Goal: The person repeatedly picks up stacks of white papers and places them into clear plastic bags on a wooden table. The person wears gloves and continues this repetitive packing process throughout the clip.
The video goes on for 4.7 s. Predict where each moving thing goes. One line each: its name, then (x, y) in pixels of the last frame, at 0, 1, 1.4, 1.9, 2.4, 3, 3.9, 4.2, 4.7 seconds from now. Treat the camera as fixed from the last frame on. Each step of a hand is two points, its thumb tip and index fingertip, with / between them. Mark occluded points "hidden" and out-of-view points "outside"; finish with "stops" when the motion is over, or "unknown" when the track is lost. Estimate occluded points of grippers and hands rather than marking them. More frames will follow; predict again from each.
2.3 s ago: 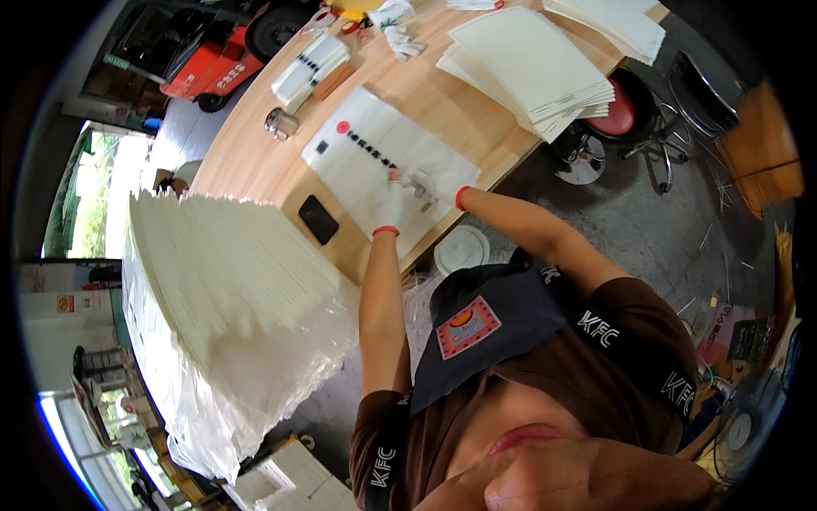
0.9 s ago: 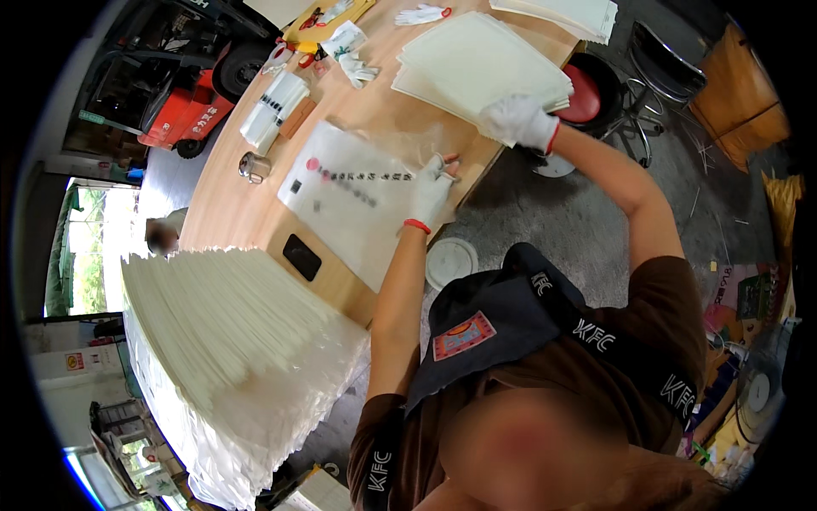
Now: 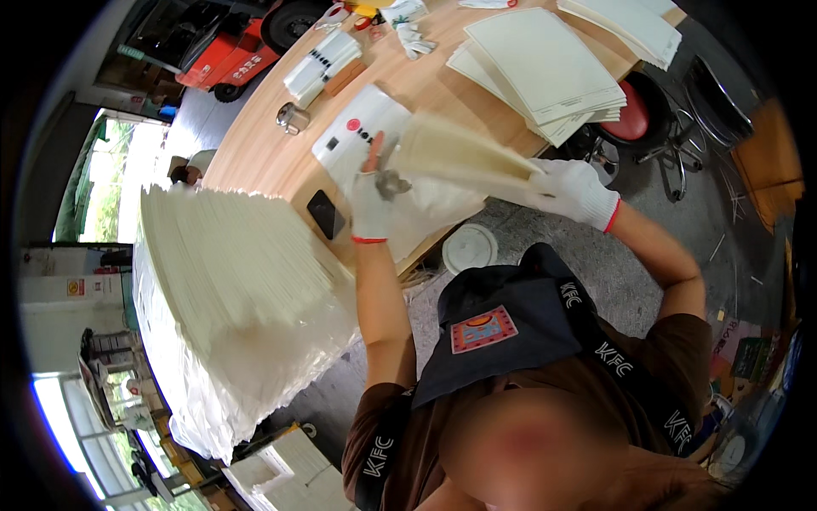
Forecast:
clear printed plastic bag: (415, 192) (422, 206) (440, 224) (430, 209) (217, 325) (154, 343) hidden hidden hidden
stack of white papers: (466, 160) (441, 212) (437, 221) (423, 194) (198, 303) (149, 327) hidden hidden hidden
clear printed plastic bag: (370, 143) (370, 143) (370, 143) (370, 143) (370, 143) (370, 143) (388, 171) (397, 160) (401, 166)
left hand: (384, 158)/(389, 138) (461, 263)/(458, 253) (443, 317)/(435, 324) (422, 280)/(424, 283) (188, 449)/(190, 434) (356, 347)/(352, 342) (375, 170)/(379, 172) (405, 156)/(405, 149) (435, 187)/(436, 178)
right hand: (533, 192)/(540, 183) (505, 200)/(507, 192) (530, 264)/(542, 260) (508, 195)/(508, 200) (309, 216)/(301, 220) (355, 298)/(369, 303) (426, 181)/(431, 182) (430, 177)/(428, 168) (514, 148)/(512, 142)

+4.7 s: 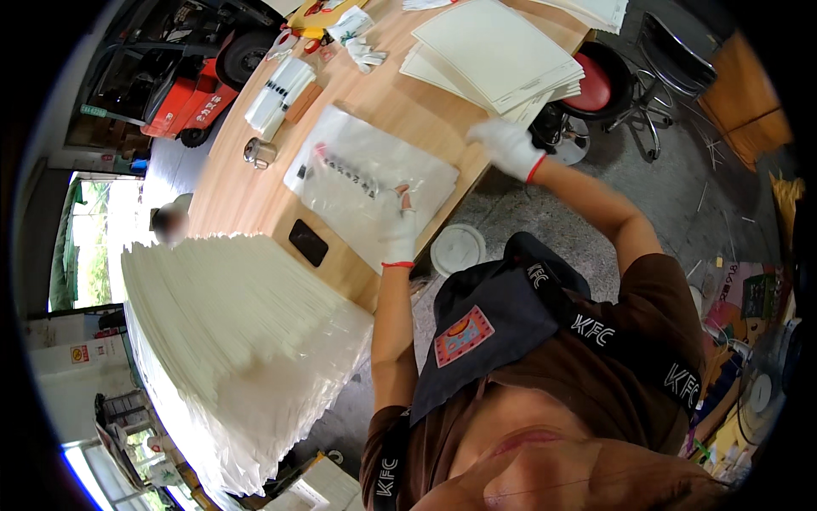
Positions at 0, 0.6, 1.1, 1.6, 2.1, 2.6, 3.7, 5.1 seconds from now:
clear printed plastic bag: (370, 181) (387, 172) (400, 190) (342, 221) (296, 247) (367, 232) (370, 240) hidden
stack of white papers: (498, 54) (501, 64) (485, 141) (419, 197) (386, 196) (402, 217) (390, 210) hidden
clear printed plastic bag: hidden hidden (351, 159) (351, 159) (351, 159) (351, 159) (351, 159) (369, 187)
left hand: (409, 196)/(409, 186) (456, 146)/(462, 143) (486, 196)/(466, 170) (335, 203)/(337, 174) (441, 209)/(446, 194) (439, 267)/(433, 259) (394, 275)/(395, 282) (410, 214)/(407, 215)
right hand: (480, 142)/(478, 136) (493, 133)/(497, 125) (495, 164)/(494, 151) (494, 192)/(488, 183) (429, 201)/(427, 194) (473, 202)/(473, 188) (467, 217)/(463, 224) (462, 248)/(469, 259)

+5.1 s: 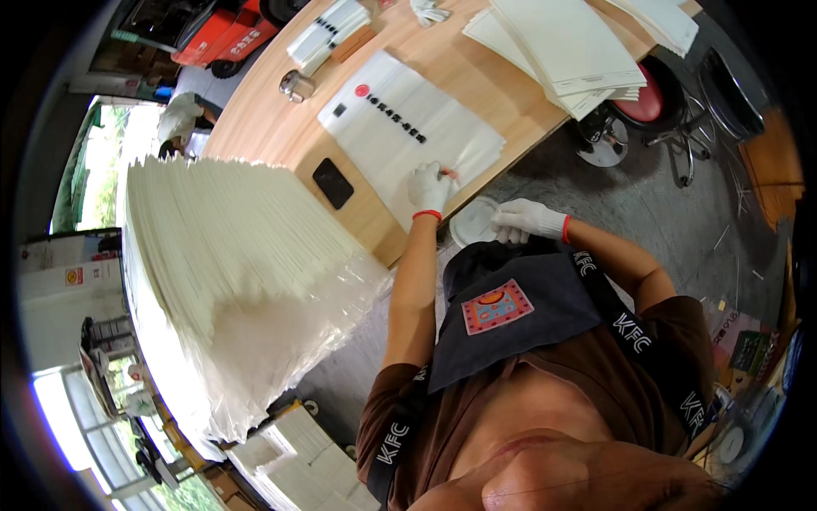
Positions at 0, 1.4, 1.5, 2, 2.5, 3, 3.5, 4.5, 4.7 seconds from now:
clear printed plastic bag: (408, 138) (410, 129) (409, 126) (416, 129) (430, 159) (398, 170) (410, 143) (447, 173) (446, 173)
stack of white papers: (564, 41) (567, 42) (565, 44) (557, 97) (529, 114) (478, 158) (451, 149) (443, 161) (442, 161)
left hand: (448, 173)/(443, 174) (449, 150)/(452, 145) (460, 144)/(462, 140) (502, 115)/(511, 118) (538, 187)/(523, 136) (474, 188)/(471, 162) (483, 161)/(492, 144) (446, 287)/(443, 284) (436, 279)/(433, 278)
right hand: (496, 218)/(500, 231) (547, 108)/(545, 97) (564, 93)/(562, 84) (539, 152)/(545, 138) (532, 145)/(539, 143) (515, 175)/(524, 168) (470, 193)/(463, 175) (555, 215)/(566, 217) (550, 190)/(555, 191)

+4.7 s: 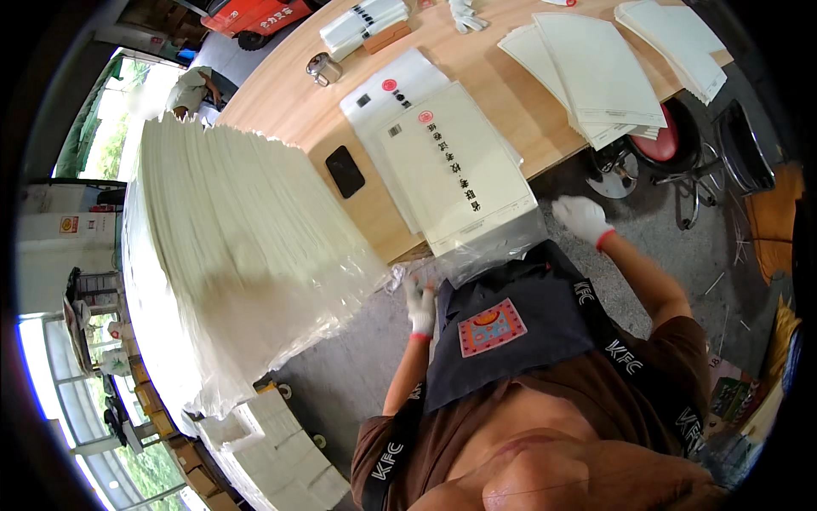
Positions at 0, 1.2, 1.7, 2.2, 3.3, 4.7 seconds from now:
clear printed plastic bag: (396, 87) (396, 87) (431, 137) (435, 140) (434, 129) (415, 160)
stack of white papers: (597, 70) (597, 70) (597, 70) (597, 70) (595, 71) (476, 161)
left hand: (431, 285)/(428, 283) (361, 320)/(351, 311) (457, 175)/(453, 180) (396, 126)/(399, 121) (493, 156)/(497, 149) (472, 181)/(468, 146)
right hand: (556, 213)/(560, 215) (396, 199)/(410, 212) (516, 214)/(513, 225) (461, 157)/(470, 163) (577, 120)/(574, 101) (531, 191)/(534, 182)

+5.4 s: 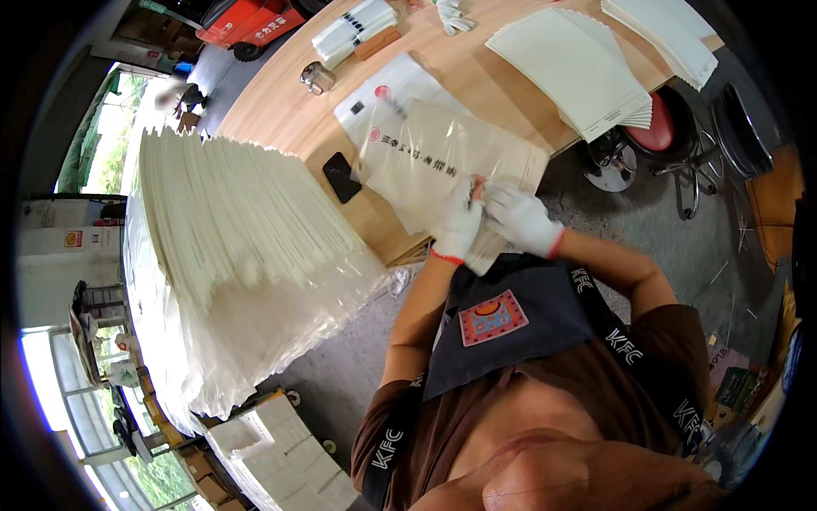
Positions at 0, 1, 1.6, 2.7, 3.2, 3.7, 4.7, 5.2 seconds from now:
clear printed plastic bag: (421, 156) (451, 187) (192, 262) hidden hidden hidden hidden hidden
stack of white papers: (472, 166) (447, 174) (170, 231) hidden hidden hidden hidden hidden
clear printed plastic bag: (389, 89) (389, 89) (389, 89) (418, 137) (420, 140) (436, 135) (418, 142) (459, 166)
stack of white papers: (559, 74) (559, 74) (559, 74) (559, 74) (559, 74) (559, 74) (531, 147) (525, 137)
left hand: (486, 195)/(487, 185) (431, 278)/(432, 281) (134, 429)/(130, 414) (449, 171)/(448, 177) (392, 128)/(391, 122) (496, 178)/(499, 171) (496, 163)/(501, 155) (428, 134)/(434, 112)
right hand: (493, 214)/(487, 201) (549, 205)/(556, 211) (268, 172)/(273, 181) (488, 208)/(489, 221) (473, 165)/(480, 161) (479, 177)/(480, 167) (579, 163)/(571, 151) (561, 180)/(569, 177)

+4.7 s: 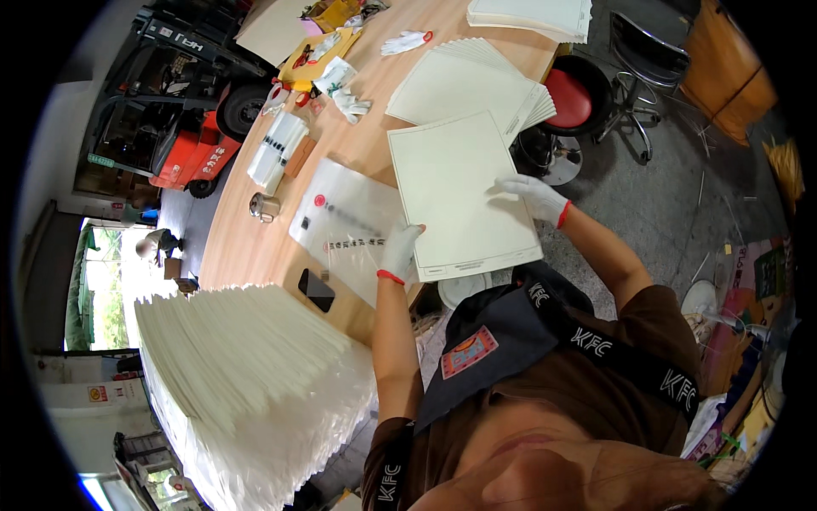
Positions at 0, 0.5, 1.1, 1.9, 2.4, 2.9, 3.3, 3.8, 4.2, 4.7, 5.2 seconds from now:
clear printed plastic bag: (357, 243) (396, 250) (336, 240) (411, 264) (416, 253) (347, 285) (133, 440) (169, 427) hidden hidden hidden
stack of white papers: (462, 194) (447, 192) (415, 223) (416, 268) (409, 240) (336, 271) (120, 431) (161, 408) hidden hidden hidden
clear printed plastic bag: (347, 207) (347, 207) (347, 207) (347, 207) (347, 207) (347, 207) (347, 207) (347, 207) (362, 235) (361, 238) (371, 244)
left hand: (434, 228)/(437, 218) (358, 237)/(358, 213) (434, 257)/(433, 238) (428, 344)/(426, 347) (444, 356)/(441, 358) (359, 341)/(355, 337) outside (377, 412)/(366, 406) (414, 258)/(407, 258) (368, 244)/(366, 243) (439, 239)/(435, 227)
right hand: (503, 189)/(494, 182) (488, 218)/(496, 211) (432, 228)/(429, 226) (502, 262)/(507, 256) (528, 264)/(537, 262) (418, 273)/(405, 282) (159, 381)/(184, 379) (346, 324)/(367, 331) (473, 273)/(479, 283) (388, 245)/(397, 249) (410, 242)/(415, 238)

